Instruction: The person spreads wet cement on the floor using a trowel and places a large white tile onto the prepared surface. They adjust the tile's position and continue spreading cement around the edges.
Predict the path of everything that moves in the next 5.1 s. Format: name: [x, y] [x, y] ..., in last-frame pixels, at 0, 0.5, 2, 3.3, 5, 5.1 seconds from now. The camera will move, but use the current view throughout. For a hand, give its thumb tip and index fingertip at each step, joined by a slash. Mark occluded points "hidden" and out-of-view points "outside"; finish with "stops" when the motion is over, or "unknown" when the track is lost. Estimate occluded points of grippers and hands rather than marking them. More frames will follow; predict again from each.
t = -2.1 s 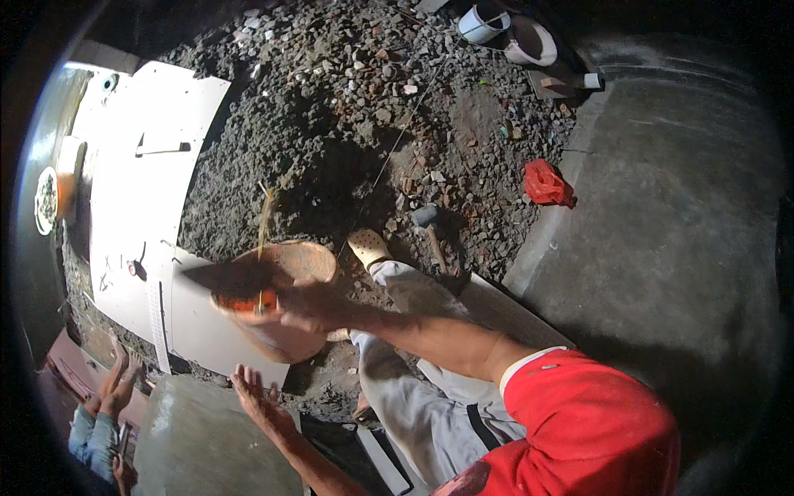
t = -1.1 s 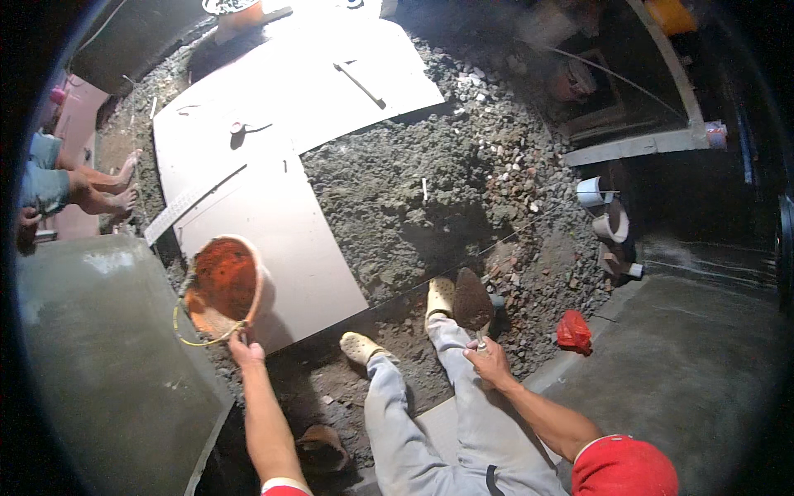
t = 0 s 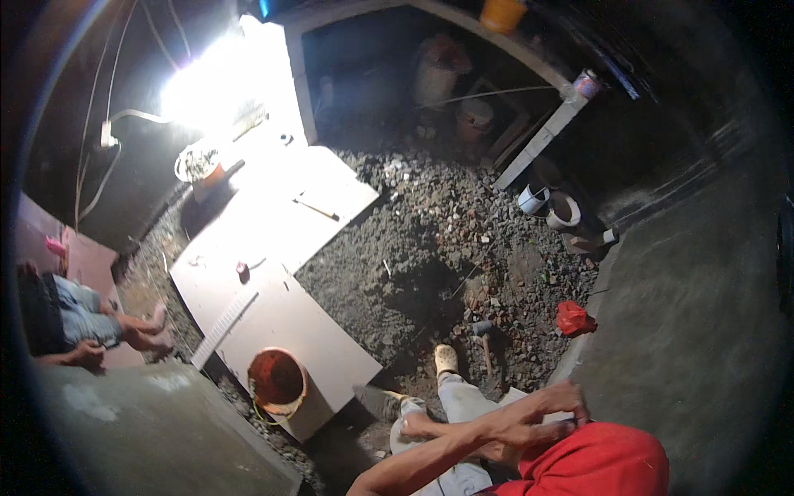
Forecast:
steel trowel: [378, 402] [381, 369] [423, 317] [492, 241] [384, 239] [383, 238]
rubber mallet: [484, 335] [484, 335] hidden hidden [444, 393] [443, 385]
left hand: [559, 433]/[570, 423] [691, 386]/[687, 385] [724, 375]/[719, 371] [583, 202]/[575, 192] [458, 397]/[451, 404] [446, 395]/[442, 402]
right hand: [404, 420]/[412, 413] [413, 397]/[417, 389] [441, 358]/[444, 348] [506, 258]/[508, 258] [415, 231]/[411, 227] [412, 230]/[408, 226]

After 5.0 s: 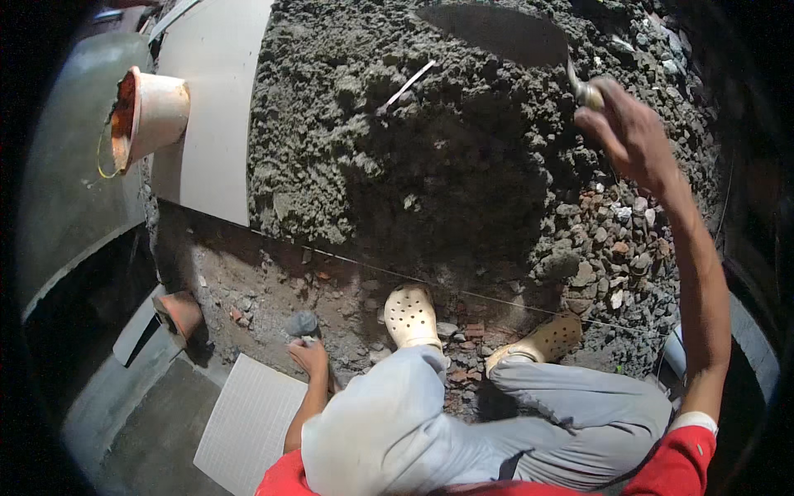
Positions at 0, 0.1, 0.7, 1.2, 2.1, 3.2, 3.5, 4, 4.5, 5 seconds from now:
steel trowel: [509, 37] [510, 31] [629, 72] [611, 77] [543, 131] [501, 271] [505, 262] [493, 266] [481, 279] [474, 284]
left hand: [317, 343]/[303, 337] [301, 331]/[289, 329] [398, 79]/[389, 72] [243, 99]/[245, 94] [250, 164]/[237, 147] [393, 254]/[399, 254] [399, 261]/[399, 258] [379, 272]/[376, 266] [242, 314]/[241, 289] outside/[364, 440]
right hand: [589, 115]/[593, 100] [587, 103]/[592, 89] [662, 162]/[667, 164] [649, 163]/[654, 169] [573, 180]/[589, 172] [542, 318]/[559, 299] [550, 323]/[563, 301] [531, 310]/[544, 300] [529, 325]/[535, 306] [508, 332]/[514, 318]

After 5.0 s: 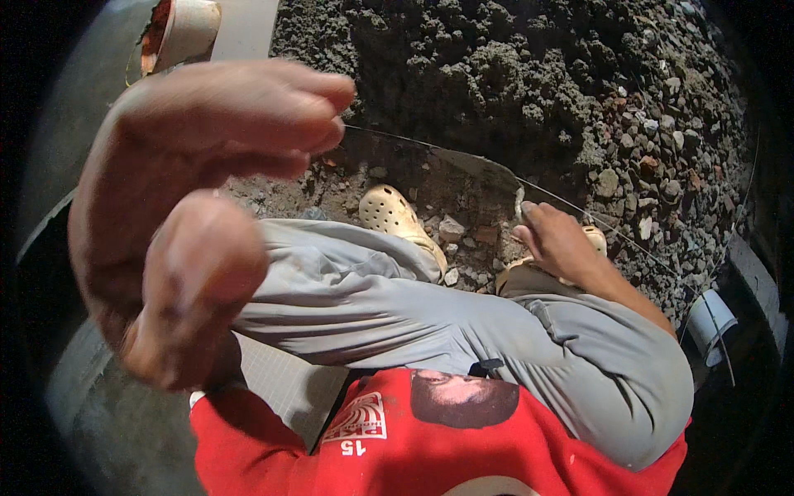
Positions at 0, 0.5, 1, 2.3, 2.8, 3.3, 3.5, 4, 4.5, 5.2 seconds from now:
steel trowel: [486, 172] [518, 126] [558, 120] [455, 89] [450, 64] [408, 121] [393, 45] [378, 67] [370, 100] [331, 72]
left hand: [135, 253]/[263, 97] [163, 139]/[231, 97] [157, 113]/[235, 75] [300, 82]/[316, 88] [373, 130]/[397, 137] [356, 128]/[379, 122] [340, 129]/[356, 126] [327, 120]/[358, 117] [336, 114]/[352, 110] [320, 123]/[338, 119]
right hand: [523, 233]/[530, 219] [570, 196]/[572, 171] [596, 208]/[602, 183] [485, 144]/[497, 134] [513, 127]/[522, 121] [457, 155]/[466, 145] [465, 92]/[468, 79] [433, 102]/[450, 95] [418, 130]/[428, 120] [380, 111]/[397, 101]

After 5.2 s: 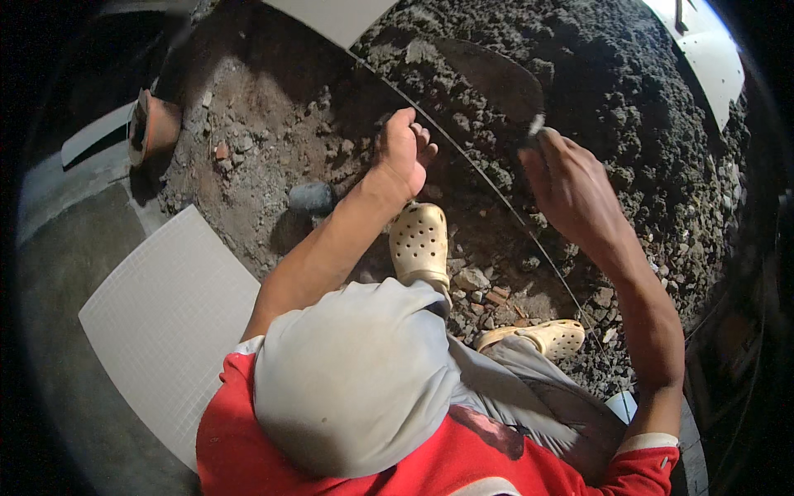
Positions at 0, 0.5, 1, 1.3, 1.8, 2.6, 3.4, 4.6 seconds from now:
steel trowel: [499, 82] [595, 53] [636, 63] [598, 105] [666, 88] [689, 126] [712, 146] [689, 106]
left hand: [413, 106]/[422, 111] [393, 102]/[394, 101] [412, 99]/[408, 86] [432, 95]/[431, 84] [428, 92]/[429, 79] [422, 102]/[424, 93] [415, 103]/[418, 97] [412, 106]/[416, 102]
right hand: [522, 158]/[537, 160] [601, 114]/[609, 126] [650, 106]/[643, 116] [625, 135]/[622, 152] [695, 149]/[687, 169] [695, 171]/[691, 179] [728, 204]/[723, 209] [702, 144]/[709, 138]

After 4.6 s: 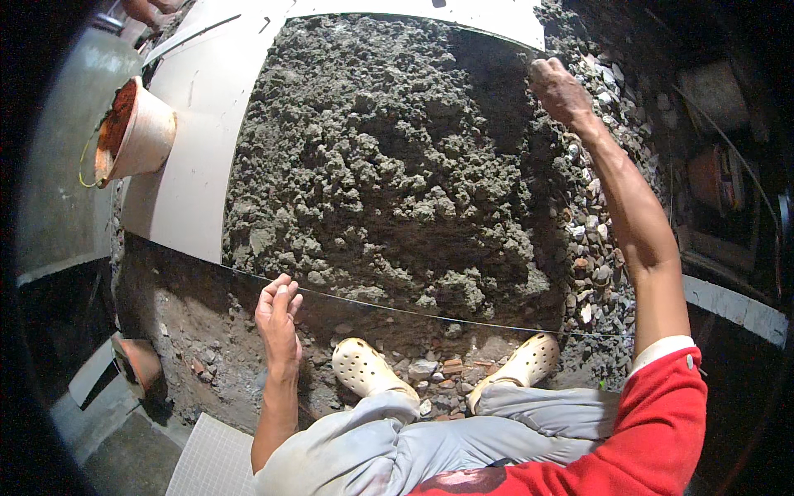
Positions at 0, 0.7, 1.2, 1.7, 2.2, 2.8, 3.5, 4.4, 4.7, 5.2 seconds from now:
steel trowel: [499, 62] [448, 86] [416, 135] [394, 14] [414, 35] [399, 43] [372, 49] [397, 73] [343, 112] [490, 183]
left hand: [280, 286]/[284, 277] [279, 288]/[284, 279] [277, 288]/[283, 279] [270, 293]/[276, 285] [264, 298]/[269, 290] [265, 295]/[271, 287] [266, 296]/[272, 288] [267, 295]/[273, 287] [278, 297]/[284, 287] [307, 312]/[312, 302]
right hand: [536, 82]/[537, 70] [486, 112]/[496, 126] [473, 144]/[494, 159] [450, 42]/[446, 30] [457, 47]/[467, 41] [421, 33]/[431, 29] [404, 42]/[411, 42] [443, 69]/[449, 48] [408, 100]/[406, 97] [551, 184]/[546, 173]

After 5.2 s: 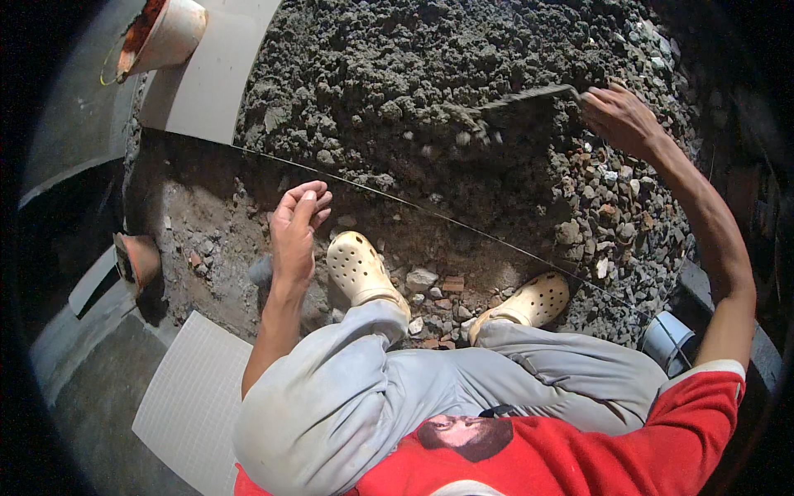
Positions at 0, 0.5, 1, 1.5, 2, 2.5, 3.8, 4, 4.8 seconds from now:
steel trowel: [527, 99] [524, 136] [512, 210] [465, 139] [472, 184] [412, 109] [450, 109] [513, 107] [431, 37]
left hand: [309, 191]/[317, 184] [414, 214]/[428, 216] [439, 210]/[455, 217] [394, 201]/[403, 206] [393, 195]/[406, 193] [387, 200]/[394, 199] [384, 199]/[393, 196] [379, 204]/[389, 200] [387, 209]/[402, 211]
right hand: [590, 117]/[588, 103] [575, 164]/[587, 190] [560, 242]/[578, 241] [520, 157]/[533, 175] [537, 195]/[559, 195] [460, 77]/[487, 101] [520, 126]/[524, 121] [577, 110]/[588, 112] [496, 83]/[511, 88]

